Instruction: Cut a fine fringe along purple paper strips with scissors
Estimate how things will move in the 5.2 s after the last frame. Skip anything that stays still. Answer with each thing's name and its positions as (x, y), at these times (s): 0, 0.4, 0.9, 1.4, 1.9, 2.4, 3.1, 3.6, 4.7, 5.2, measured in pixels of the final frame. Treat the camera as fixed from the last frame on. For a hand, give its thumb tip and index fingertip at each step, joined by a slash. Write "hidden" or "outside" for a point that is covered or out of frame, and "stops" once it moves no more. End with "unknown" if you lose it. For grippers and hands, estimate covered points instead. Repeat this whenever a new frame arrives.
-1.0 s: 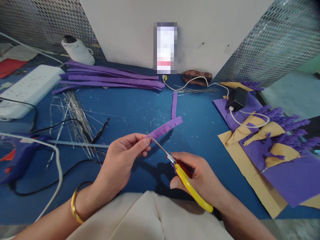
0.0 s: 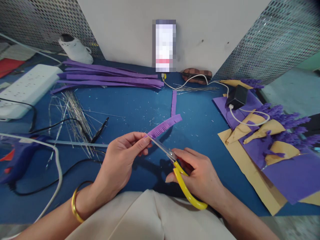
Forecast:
yellow-handled scissors: (176, 164) (175, 163) (174, 164) (175, 165) (178, 165) (175, 163) (175, 164) (175, 163) (177, 161) (186, 151)
fringed purple paper strip: (163, 127) (162, 127) (164, 129) (164, 129) (166, 127) (163, 126) (164, 127) (164, 126) (166, 126) (174, 117)
right hand: (164, 173)/(167, 159) (164, 174)/(167, 160) (162, 174)/(165, 158) (163, 176)/(166, 163) (163, 177)/(169, 171) (162, 177)/(165, 156) (164, 173)/(166, 157) (164, 171)/(167, 160) (169, 173)/(165, 165) (173, 159)/(171, 145)

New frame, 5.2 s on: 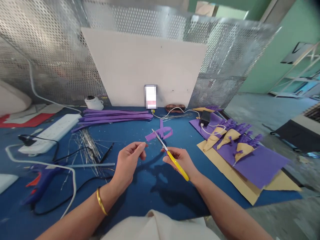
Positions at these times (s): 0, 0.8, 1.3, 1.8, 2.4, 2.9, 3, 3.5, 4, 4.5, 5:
yellow-handled scissors: (170, 154) (164, 153) (164, 162) (165, 157) (164, 164) stops
fringed purple paper strip: (158, 133) (150, 131) (155, 139) stops
left hand: (147, 144)/(148, 147) (141, 137)/(141, 137) (146, 146)/(145, 148) (148, 146)/(148, 150) stops
right hand: (160, 158)/(160, 154) (153, 160)/(157, 150) (154, 170)/(158, 164) (160, 161)/(160, 170) (155, 173)/(157, 157) (154, 173)/(157, 159) (155, 171)/(157, 159) (155, 170)/(157, 159) (154, 173)/(157, 158) stops

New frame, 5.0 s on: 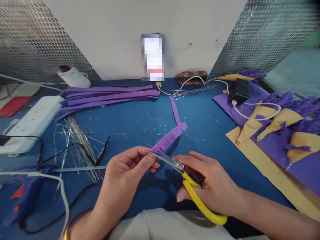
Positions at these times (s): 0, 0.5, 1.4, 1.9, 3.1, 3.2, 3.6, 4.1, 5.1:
left hand: (155, 154)/(156, 158) (153, 153)/(154, 157) (153, 154)/(153, 159) (154, 154)/(154, 159) (153, 152)/(154, 156) (153, 152)/(153, 154) (152, 151)/(152, 152) (155, 152)/(153, 155) (157, 153)/(157, 155)
right hand: (171, 195)/(171, 162) (171, 198)/(171, 165) (171, 198)/(171, 167) (170, 203)/(170, 168) (175, 200)/(182, 187) (175, 199)/(179, 184) (170, 200)/(170, 166) (171, 201)/(171, 169) (171, 199)/(175, 178)

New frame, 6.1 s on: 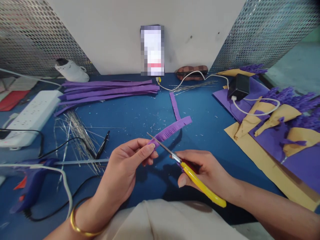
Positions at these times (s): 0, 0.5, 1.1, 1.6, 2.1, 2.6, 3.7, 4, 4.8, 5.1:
right hand: (172, 187)/(175, 173) (170, 189)/(170, 161) (170, 185)/(171, 163) (169, 185)/(173, 169) (170, 186)/(171, 164) (169, 190)/(171, 160) (176, 189)/(180, 183) (172, 189)/(180, 180) (169, 187)/(170, 160) (170, 190)/(171, 159)

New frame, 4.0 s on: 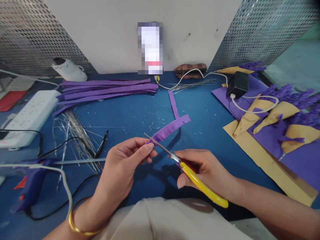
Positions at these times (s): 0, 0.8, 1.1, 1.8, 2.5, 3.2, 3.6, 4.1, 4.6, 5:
right hand: (170, 187)/(178, 178) (167, 184)/(168, 158) (169, 188)/(169, 158) (167, 185)/(168, 157) (168, 185)/(176, 175) (168, 187)/(168, 158) (168, 185)/(168, 156) (168, 184)/(169, 161) (168, 182)/(168, 159) (167, 186)/(173, 172)

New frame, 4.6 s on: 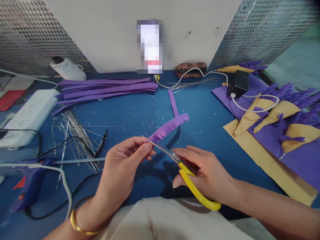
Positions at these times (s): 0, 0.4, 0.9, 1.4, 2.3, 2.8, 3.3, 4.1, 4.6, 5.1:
right hand: (168, 181)/(168, 158) (167, 185)/(172, 171) (168, 185)/(172, 167) (168, 185)/(169, 151) (168, 182)/(169, 153) (168, 184)/(168, 157) (167, 185)/(172, 170) (168, 184)/(169, 155) stops

